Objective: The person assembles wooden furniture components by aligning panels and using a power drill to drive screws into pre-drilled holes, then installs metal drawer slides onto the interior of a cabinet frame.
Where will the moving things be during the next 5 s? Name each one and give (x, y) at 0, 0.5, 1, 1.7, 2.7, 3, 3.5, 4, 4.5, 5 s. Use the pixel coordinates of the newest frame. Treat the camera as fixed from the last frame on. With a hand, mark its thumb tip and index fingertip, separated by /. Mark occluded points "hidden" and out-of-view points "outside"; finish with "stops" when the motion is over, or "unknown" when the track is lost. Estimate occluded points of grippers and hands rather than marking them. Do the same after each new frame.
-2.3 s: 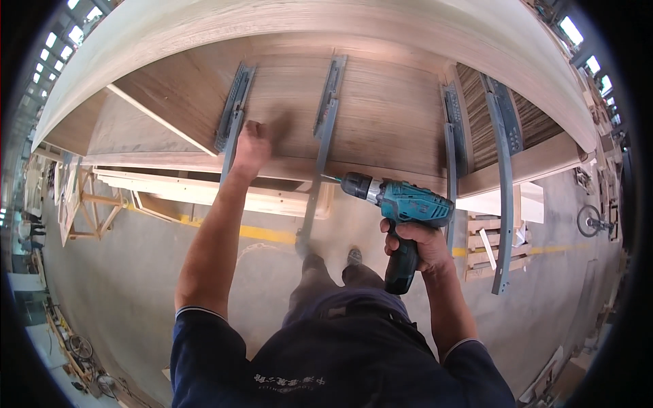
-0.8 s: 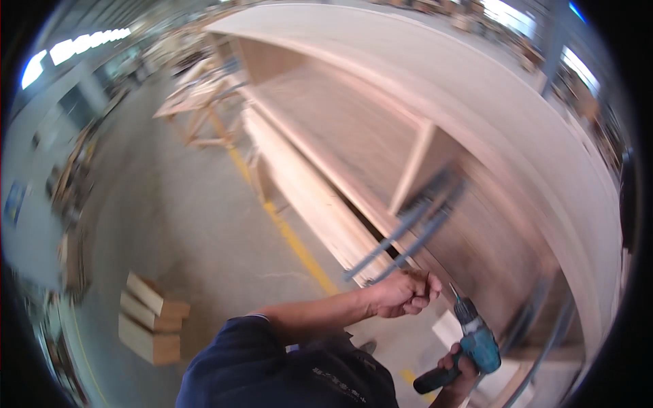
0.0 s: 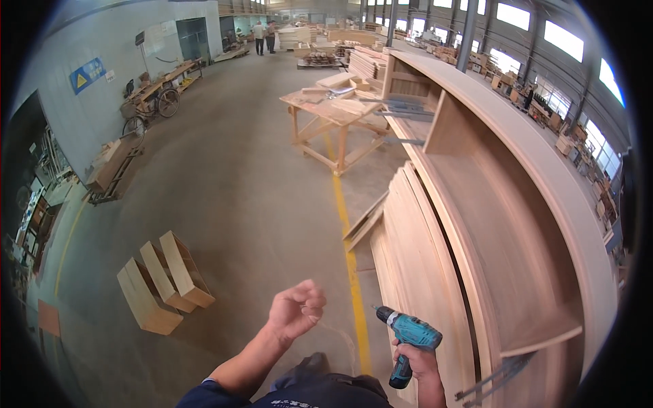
teal cordless drill: (414, 333) (372, 280) (357, 220) (350, 174) (316, 167) (320, 163) (335, 150) (377, 192) (428, 273) (502, 373)
left hand: (306, 297)/(310, 291) (260, 245)/(257, 248) (246, 243)/(246, 239) (298, 127)/(299, 127) (348, 93)/(348, 95) (331, 123)/(334, 133) (320, 146)/(326, 155) (362, 189)/(368, 201) (411, 270)/(420, 286) (487, 384)/(489, 389)
right hand: (401, 347)/(400, 337) (369, 287)/(373, 288) (352, 224)/(357, 226) (347, 175)/(350, 177) (310, 165)/(311, 166) (314, 158)/(314, 162) (320, 147)/(331, 157) (343, 178)/(354, 183) (330, 311)/(338, 319) outside

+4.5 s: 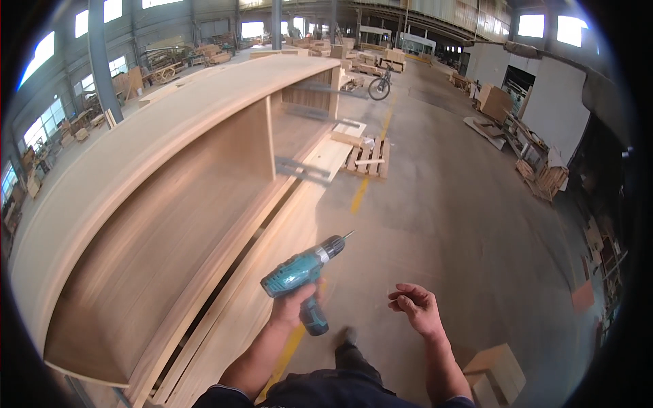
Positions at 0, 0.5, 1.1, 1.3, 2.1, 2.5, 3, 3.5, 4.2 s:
teal cordless drill: (296, 273) (313, 154) (308, 107) stops
metal drawer slide: (324, 91) (324, 91) (336, 97) (334, 103) stops
left hand: (312, 287)/(311, 271) (328, 159)/(327, 155) (319, 109)/(317, 109) stops
right hand: (401, 298)/(397, 289) (405, 173)/(401, 168) (353, 100)/(353, 94) (340, 100)/(339, 95) (333, 102)/(332, 100) stops

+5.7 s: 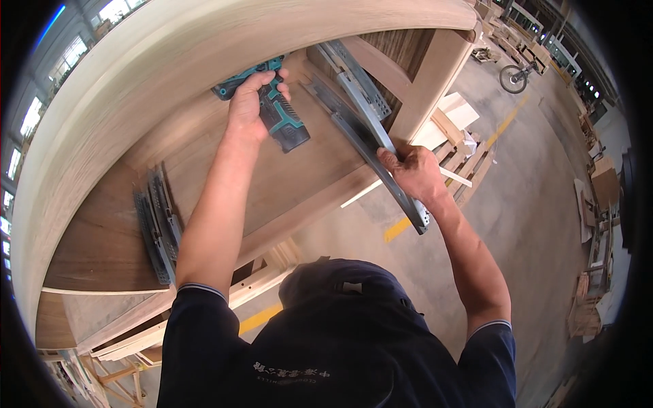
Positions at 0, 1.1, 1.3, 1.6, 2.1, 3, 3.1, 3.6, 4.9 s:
teal cordless drill: (253, 80) (274, 105) (270, 110) (264, 107) (264, 113) (174, 180) (174, 185) (179, 211) (292, 135)
metal drawer slide: (373, 124) (367, 121) (369, 116) (371, 114) (374, 114) (266, 196) (264, 203) (272, 212) (272, 212)
metal drawer slide: (362, 148) (362, 148) (362, 148) (362, 148) (362, 148) (362, 148) (362, 148) (362, 148) (374, 162)
left hand: (272, 73)/(276, 70) (269, 70)/(274, 67) (263, 66)/(266, 64) (258, 69)/(262, 70) (256, 73)/(261, 75) (188, 189)/(193, 179) (188, 193)/(193, 183) (196, 220)/(204, 210) (298, 122)/(300, 121)
right hand: (383, 152)/(395, 162) (385, 155)/(397, 167) (387, 154)/(396, 160) (387, 156)/(389, 153) (389, 156)/(394, 156) (295, 218)/(314, 221) (291, 223)/(310, 225) (269, 151)/(283, 154) (407, 186)/(410, 189)

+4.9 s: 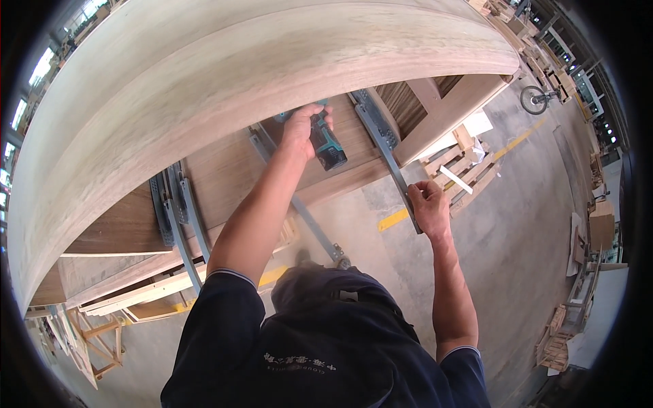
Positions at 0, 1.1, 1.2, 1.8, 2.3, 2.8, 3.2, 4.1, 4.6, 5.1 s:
teal cordless drill: (314, 117) (321, 145) (323, 146) (323, 152) (320, 156) (317, 161) (304, 154) (240, 155) (253, 153) (322, 150)
metal drawer slide: (388, 158) (391, 165) (391, 167) (394, 171) (394, 170) (393, 170) (391, 163) (385, 155) stops
left hand: (322, 107)/(324, 105) (311, 102)/(311, 100) (314, 103)/(315, 102) (317, 104)/(318, 102) (306, 93)/(314, 97) (299, 94)/(308, 101) (300, 106)/(303, 107) (253, 170)/(265, 159) (265, 171)/(276, 161) (334, 166)/(340, 162)
right hand: (413, 187)/(416, 190) (396, 173)/(401, 174) (396, 171)/(402, 173) (397, 163)/(403, 175) (388, 179)/(397, 188) (387, 180)/(397, 189) (388, 174)/(402, 180) (298, 189)/(299, 175) (309, 179)/(308, 172) (415, 171)/(409, 184)

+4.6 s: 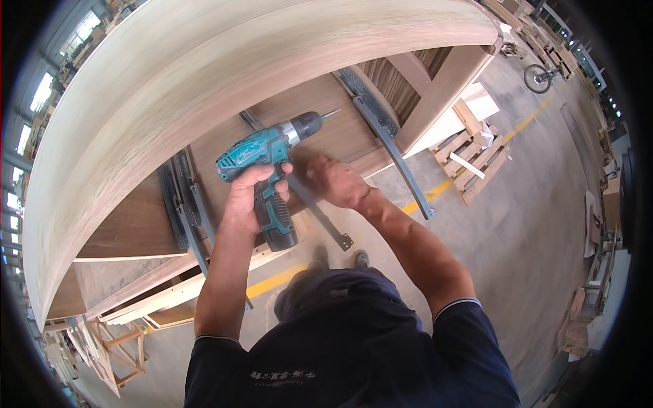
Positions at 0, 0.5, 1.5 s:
teal cordless drill: (257, 152) (325, 144) (326, 143)
left hand: (270, 168)/(280, 158) (337, 158)/(343, 154) (340, 155)/(346, 154)
right hand: (315, 174)/(314, 166) (418, 157)/(413, 170) (397, 170)/(407, 177)

